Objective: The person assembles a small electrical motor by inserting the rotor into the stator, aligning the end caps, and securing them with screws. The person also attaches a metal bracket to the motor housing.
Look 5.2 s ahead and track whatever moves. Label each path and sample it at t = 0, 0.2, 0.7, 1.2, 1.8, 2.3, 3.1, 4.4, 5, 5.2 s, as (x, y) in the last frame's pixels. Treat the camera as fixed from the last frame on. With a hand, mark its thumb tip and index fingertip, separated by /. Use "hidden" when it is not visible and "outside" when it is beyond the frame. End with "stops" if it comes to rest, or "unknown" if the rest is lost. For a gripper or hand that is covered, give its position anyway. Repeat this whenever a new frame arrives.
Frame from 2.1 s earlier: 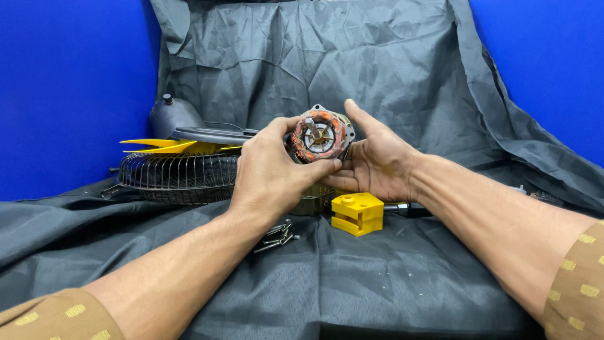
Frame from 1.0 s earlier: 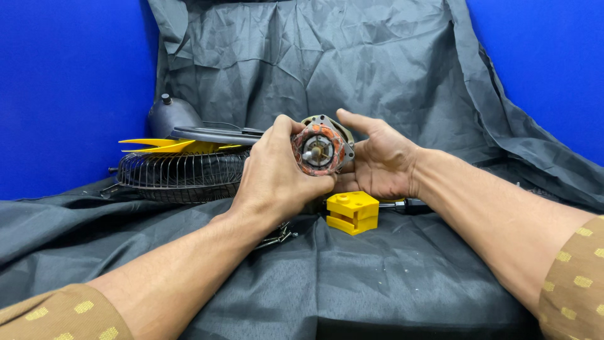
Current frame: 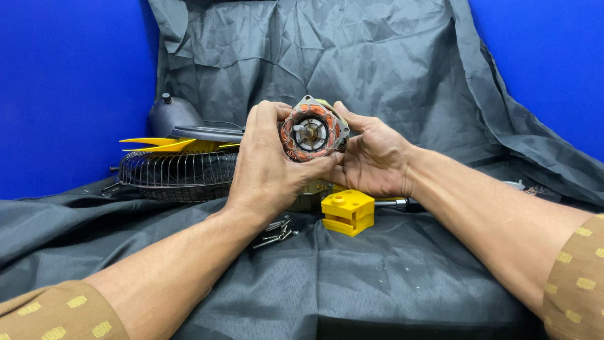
motor stator with copper windings and brass end cap: (312, 130) (315, 133) (315, 131) (314, 142) (309, 140) (315, 129) (319, 140) (300, 146) (296, 150) (299, 145)
metal rotor with shaft: (310, 134) (311, 136) (314, 134) (313, 145) (311, 144) (316, 132) (323, 142) (300, 147) (298, 153) (300, 147)
left hand: (333, 158)/(291, 117) (335, 160)/(296, 121) (337, 160)/(296, 120) (322, 172)/(300, 124) (324, 163)/(280, 106) (336, 136)/(291, 109) (308, 115)/(283, 122) (287, 111)/(306, 120) (287, 114)/(306, 127) (286, 111)/(304, 122)
right hand: (339, 100)/(307, 139) (342, 106)/(308, 148) (338, 106)/(305, 152) (339, 104)/(316, 141) (329, 121)/(308, 131) (337, 114)/(318, 119) (334, 120)/(317, 134) (312, 124)/(303, 131) (308, 134)/(298, 141) (315, 126)/(302, 133)

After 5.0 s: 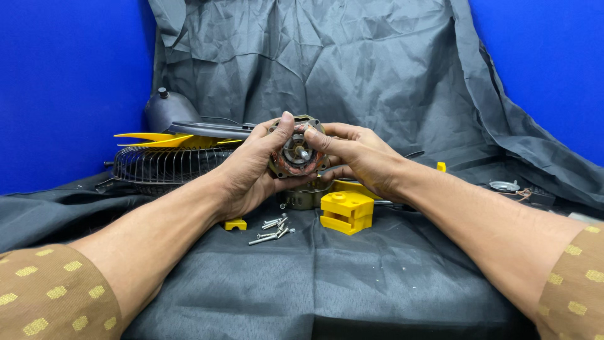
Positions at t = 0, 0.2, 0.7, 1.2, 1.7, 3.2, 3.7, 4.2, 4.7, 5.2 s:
motor stator with copper windings and brass end cap: (298, 147) (301, 143) (302, 140) (299, 141) (299, 143) (305, 142) (308, 145) (300, 131) (296, 134) (296, 136)
metal rotor with shaft: (299, 150) (302, 144) (303, 140) (299, 143) (301, 148) (306, 145) (312, 160) (320, 209) stops
large yellow slotted plastic block: (346, 212) (346, 212) (346, 212) (346, 212) (346, 212) (346, 212) (346, 212) (343, 197) (344, 189) (344, 189)
left hand: (290, 111)/(309, 124) (289, 107)/(306, 120) (288, 100)/(319, 120) (296, 112)/(304, 116) (300, 115)/(308, 116) (303, 115)/(318, 124) (317, 134)/(306, 111) (319, 142)/(300, 95) (301, 111)/(294, 104) (285, 102)/(306, 121)
right hand: (310, 131)/(300, 138) (317, 124)/(304, 131) (320, 122)/(307, 128) (313, 127)/(304, 134) (321, 182)/(331, 152) (317, 172)/(318, 136) (330, 175)/(323, 143) (338, 170)/(326, 147) (328, 229)/(372, 241) (352, 216)/(365, 229)

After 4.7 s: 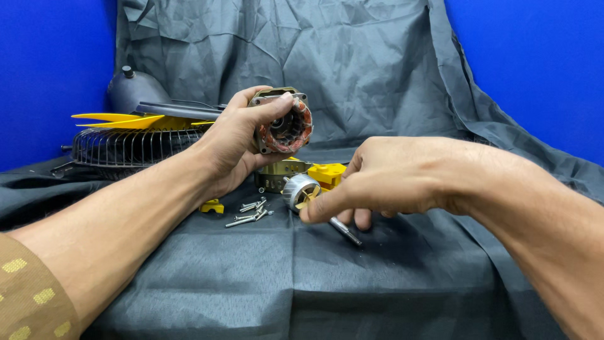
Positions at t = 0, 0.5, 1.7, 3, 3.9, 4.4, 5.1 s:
motor stator with copper windings and brass end cap: (280, 121) (281, 123) (284, 126) (289, 114) (298, 109) (304, 112) (304, 116)
metal rotor with shaft: (303, 194) (306, 192) (294, 135) (304, 154) hidden hidden hidden
left hand: (287, 97)/(279, 91) (270, 88)/(291, 108) (292, 108)/(277, 97) (313, 135)/(289, 76) (320, 155)/(285, 84) (325, 154)/(295, 81) (317, 150)/(298, 93)
right hand: (314, 216)/(356, 228) (337, 203)/(350, 217) (312, 146)/(315, 162) (305, 165)/(307, 170) (313, 167)/(305, 169) (316, 165)/(304, 165) (307, 171)/(300, 177)

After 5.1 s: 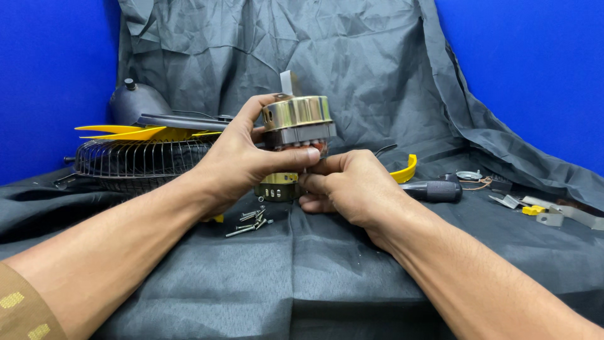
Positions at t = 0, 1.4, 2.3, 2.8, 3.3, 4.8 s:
motor stator with copper windings and brass end cap: (299, 123) (275, 106) (287, 129) (286, 132) (285, 128) (285, 127)
metal rotor with shaft: hidden (290, 143) (290, 198) stops
left hand: (312, 156)/(293, 100) (284, 110)/(266, 96) (295, 152)/(282, 113) (299, 129)/(281, 106) (295, 142)/(298, 110) (298, 160)/(283, 95)
right hand: (302, 177)/(296, 183) (302, 177)/(297, 193) (316, 117)/(308, 144) (325, 133)/(305, 145) (322, 134)/(299, 131) (315, 128)/(297, 128)

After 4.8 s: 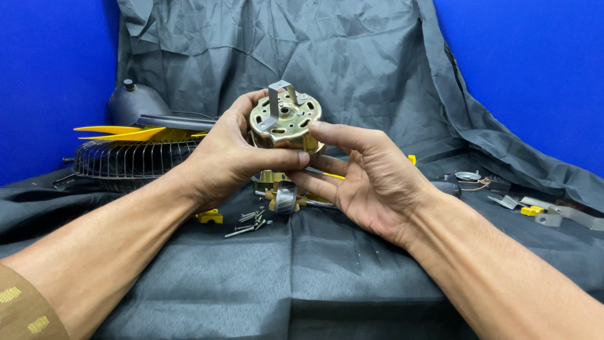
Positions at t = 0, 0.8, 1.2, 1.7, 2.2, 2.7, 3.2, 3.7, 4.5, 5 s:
motor stator with copper windings and brass end cap: (286, 125) (282, 131) (280, 139) (282, 136) (277, 139) (276, 128) (275, 128) (269, 133) (258, 137) (261, 137)
left hand: (299, 158)/(284, 93) (281, 143)/(276, 98) (274, 110)/(294, 120) (279, 129)/(295, 133) (283, 139)/(294, 134) (280, 143)/(282, 105) (285, 146)/(279, 104) (280, 144)/(287, 123) (268, 144)/(268, 119) (269, 138)/(277, 124)
right hand: (316, 125)/(298, 126) (294, 138)/(285, 133) (293, 145)/(289, 132) (303, 136)/(294, 121) (301, 138)/(290, 124) (302, 136)/(289, 105) (299, 141)/(286, 106) (294, 140)/(283, 121) (285, 145)/(276, 122) (288, 148)/(280, 116)

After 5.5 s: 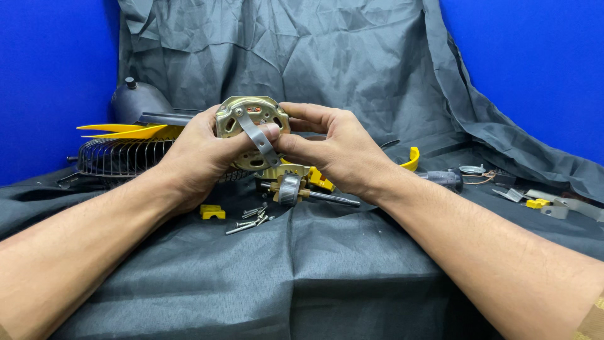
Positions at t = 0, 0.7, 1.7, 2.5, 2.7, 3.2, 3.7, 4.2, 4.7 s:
metal rotor with shaft: (291, 190) (291, 190) (291, 190) (291, 190) (291, 190) (289, 188) (318, 185) (343, 182) (338, 175)
left hand: (273, 130)/(274, 120) (267, 129)/(277, 124) (265, 128)/(277, 126) (277, 138)/(272, 116) (273, 136)/(257, 106) (269, 135)/(255, 107) (274, 136)/(254, 105) (268, 137)/(248, 103) (266, 129)/(248, 100)
right hand: (277, 142)/(271, 111) (279, 143)/(270, 117) (277, 144)/(267, 121) (297, 146)/(290, 109) (306, 157)/(298, 137) (319, 203)/(314, 181) (346, 189)/(345, 180) (382, 182)/(362, 170) (311, 188)/(313, 175)

